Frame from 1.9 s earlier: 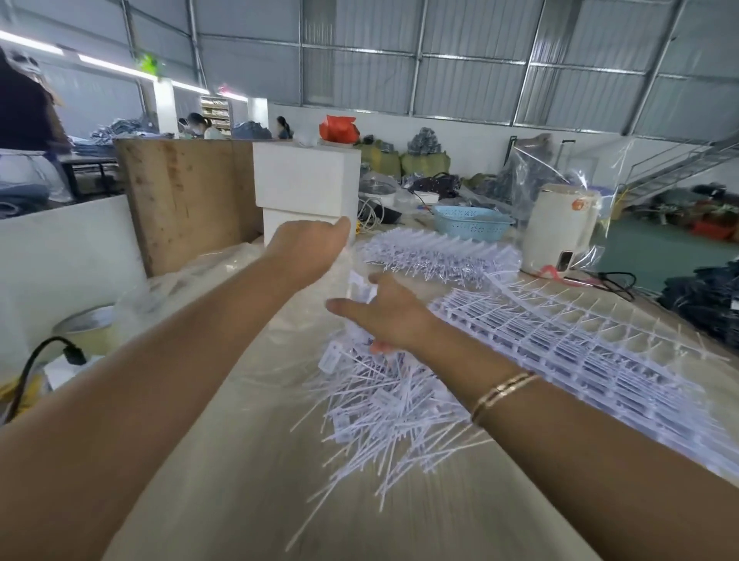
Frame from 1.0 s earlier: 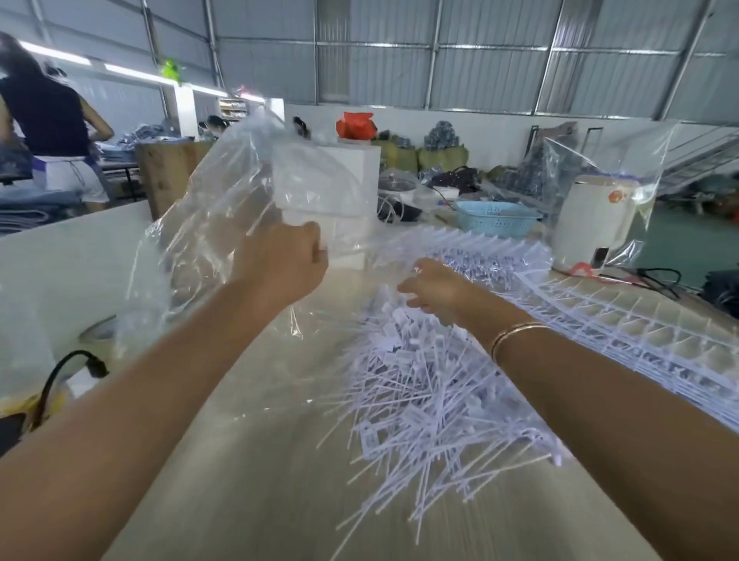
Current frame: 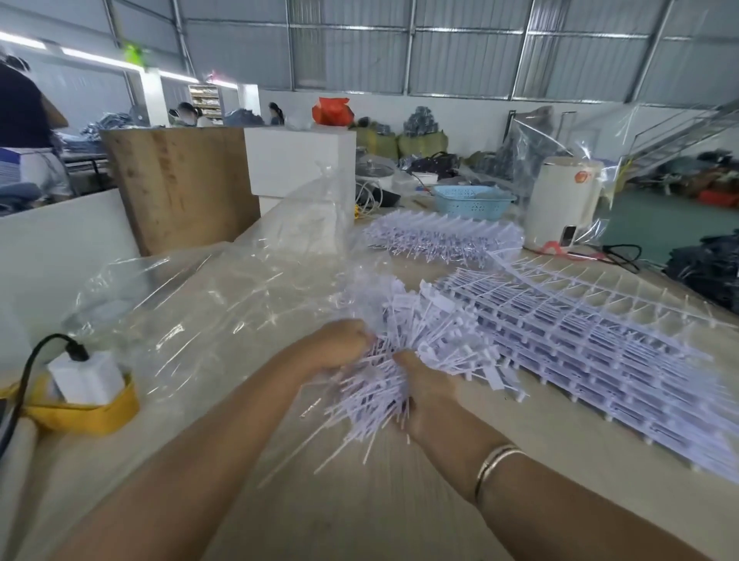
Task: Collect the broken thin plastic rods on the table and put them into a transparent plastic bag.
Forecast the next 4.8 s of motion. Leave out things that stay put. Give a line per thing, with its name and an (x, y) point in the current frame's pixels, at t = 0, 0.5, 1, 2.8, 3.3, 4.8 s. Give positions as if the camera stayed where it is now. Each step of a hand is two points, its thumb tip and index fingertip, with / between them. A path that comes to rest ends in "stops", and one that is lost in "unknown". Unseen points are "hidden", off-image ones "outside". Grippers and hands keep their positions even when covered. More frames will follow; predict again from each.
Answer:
transparent plastic bag: (237, 295) (256, 290) (257, 300) (273, 265) (250, 291) (250, 291)
large bunch of thin white plastic rods: (393, 364) (463, 327) (353, 340) (252, 312) (247, 305) (247, 305)
medium bunch of thin white plastic rods: hidden (351, 319) (351, 319) (351, 319) (364, 327) (378, 329)
left hand: (371, 338)/(371, 350) (328, 240)/(335, 242) (319, 182)/(326, 191) (238, 210)/(252, 187) (354, 350)/(343, 285) (361, 329)/(340, 316)
right hand: (385, 350)/(394, 367) (450, 342)/(464, 352) (349, 351)/(367, 317) (291, 320)/(287, 316) (429, 332)/(399, 334) (424, 353)/(426, 367)

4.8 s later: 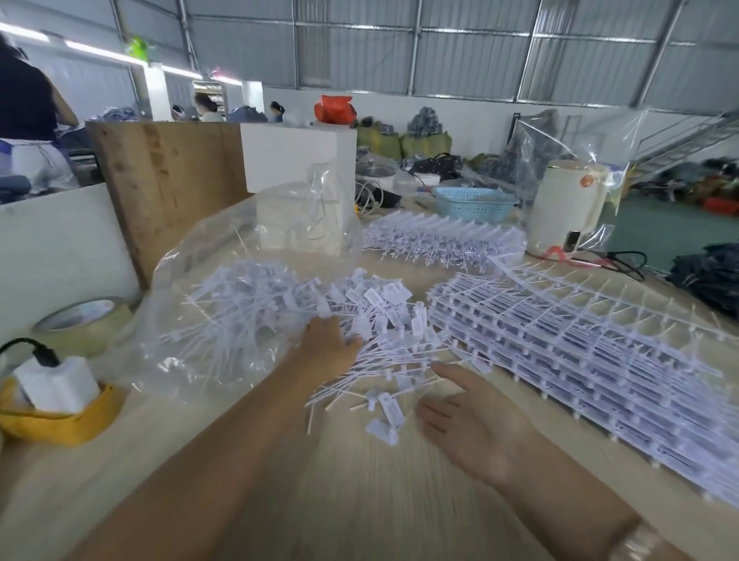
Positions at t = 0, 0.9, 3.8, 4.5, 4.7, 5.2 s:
transparent plastic bag: (242, 295) (242, 295) (238, 296) (237, 294) (249, 295) (300, 304)
medium bunch of thin white plastic rods: (375, 335) (396, 350) (297, 292) hidden hidden hidden
left hand: (358, 334)/(336, 320) (375, 357)/(381, 369) (316, 323)/(320, 286) (241, 365)/(243, 316) (264, 364)/(271, 320) (276, 338)/(318, 306)
right hand: (423, 364)/(424, 377) (371, 349)/(372, 355) (316, 333)/(320, 338) (357, 341)/(383, 356) (362, 328)/(377, 349) (343, 333)/(350, 304)

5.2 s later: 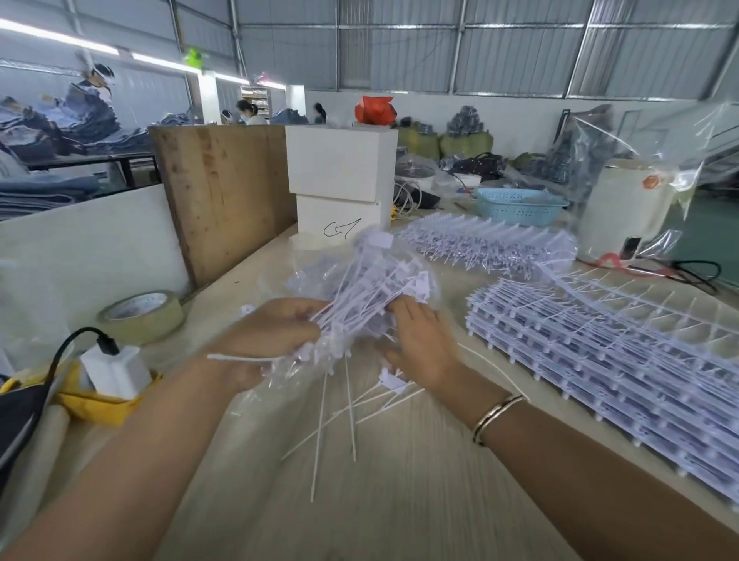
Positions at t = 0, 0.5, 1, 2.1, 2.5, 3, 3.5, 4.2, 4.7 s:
transparent plastic bag: (335, 307) (328, 284) (302, 295) (345, 285) (374, 278) (368, 278) (400, 249) (396, 266) (405, 266)
left hand: (310, 341)/(353, 310) (306, 296)/(330, 265) (313, 363)/(329, 330) (335, 296)/(325, 281) (313, 303)/(326, 277) (332, 360)/(340, 343) (343, 245)/(348, 257) (375, 355)/(389, 341) (319, 274)/(327, 276)
right hand: (377, 338)/(385, 308) (381, 289)/(377, 285) (457, 301)/(460, 308) (411, 283)/(410, 257) (465, 226)/(466, 194) (466, 223)/(467, 190) (487, 212)/(486, 189) (486, 238)/(478, 187) (508, 224)/(504, 179)

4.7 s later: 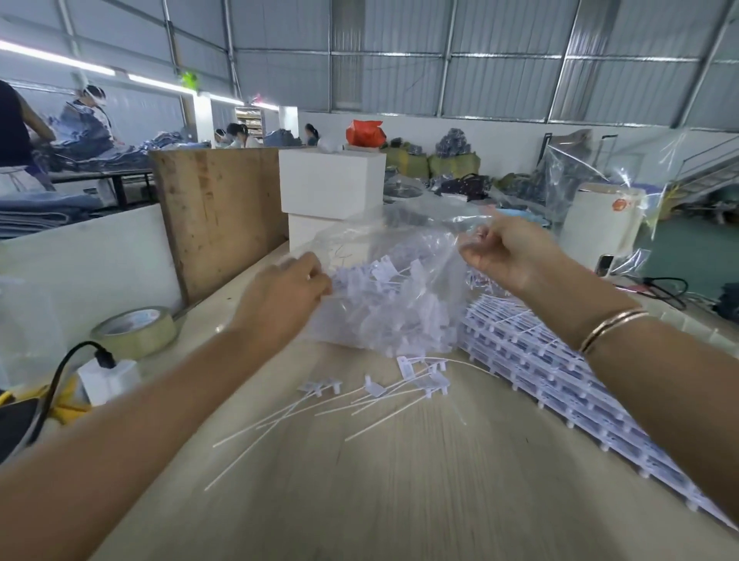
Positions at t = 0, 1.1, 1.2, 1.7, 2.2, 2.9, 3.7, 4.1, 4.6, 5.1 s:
transparent plastic bag: (387, 283) (368, 308) (366, 310) (359, 309) (352, 305) (318, 211) (329, 300) stops
small bunch of thin white plastic rods: (375, 391) (375, 391) (375, 391) (375, 391) (375, 391) (375, 391) (375, 391) (375, 403) (403, 411) (410, 412)
left hand: (306, 290)/(314, 292) (353, 309)/(326, 312) (350, 255)/(339, 296) (249, 234)/(248, 243) (317, 193)/(346, 164) (190, 119)/(205, 103) (282, 411)/(285, 386) (331, 392)/(339, 386) (369, 394)/(365, 404) (382, 405)/(384, 391)
right hand: (479, 245)/(475, 205) (484, 195)/(456, 193) (494, 197)/(464, 195) (456, 206)/(451, 208) (449, 177)/(440, 173) (458, 84)/(435, 85) (451, 375)/(437, 358) (466, 359)/(452, 354) (456, 419)/(458, 425) (464, 397)/(452, 392)

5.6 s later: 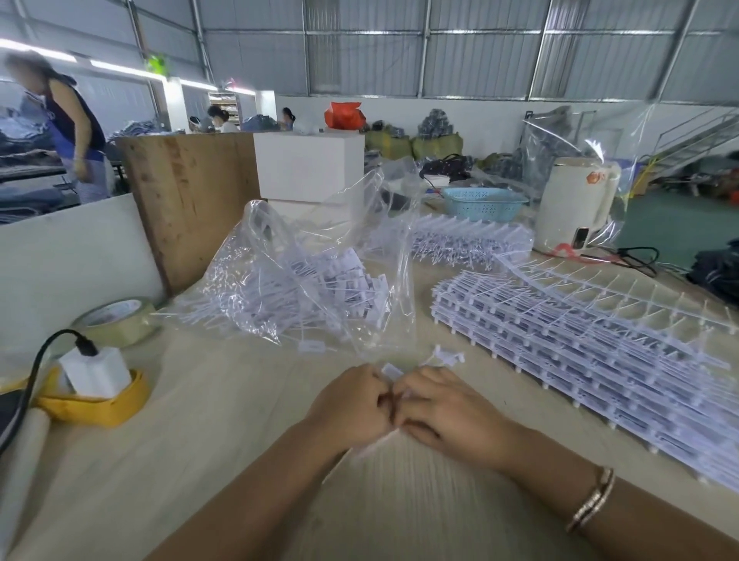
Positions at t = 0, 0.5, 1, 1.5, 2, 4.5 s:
transparent plastic bag: (312, 278) (312, 278) (312, 278) (312, 278) (320, 273) (323, 298)
small bunch of thin white plastic rods: (393, 382) (399, 393) (399, 401) (390, 395) (438, 246) hidden
left hand: (395, 393)/(385, 401) (408, 418)/(378, 383) (390, 405)/(379, 389) (387, 395)/(380, 394) (302, 214)/(275, 198) (290, 347)/(276, 362)
right hand: (400, 427)/(399, 423) (406, 384)/(414, 347) (405, 392)/(424, 340) (396, 387)/(392, 375) (405, 251)/(405, 279) (405, 344)/(396, 326)

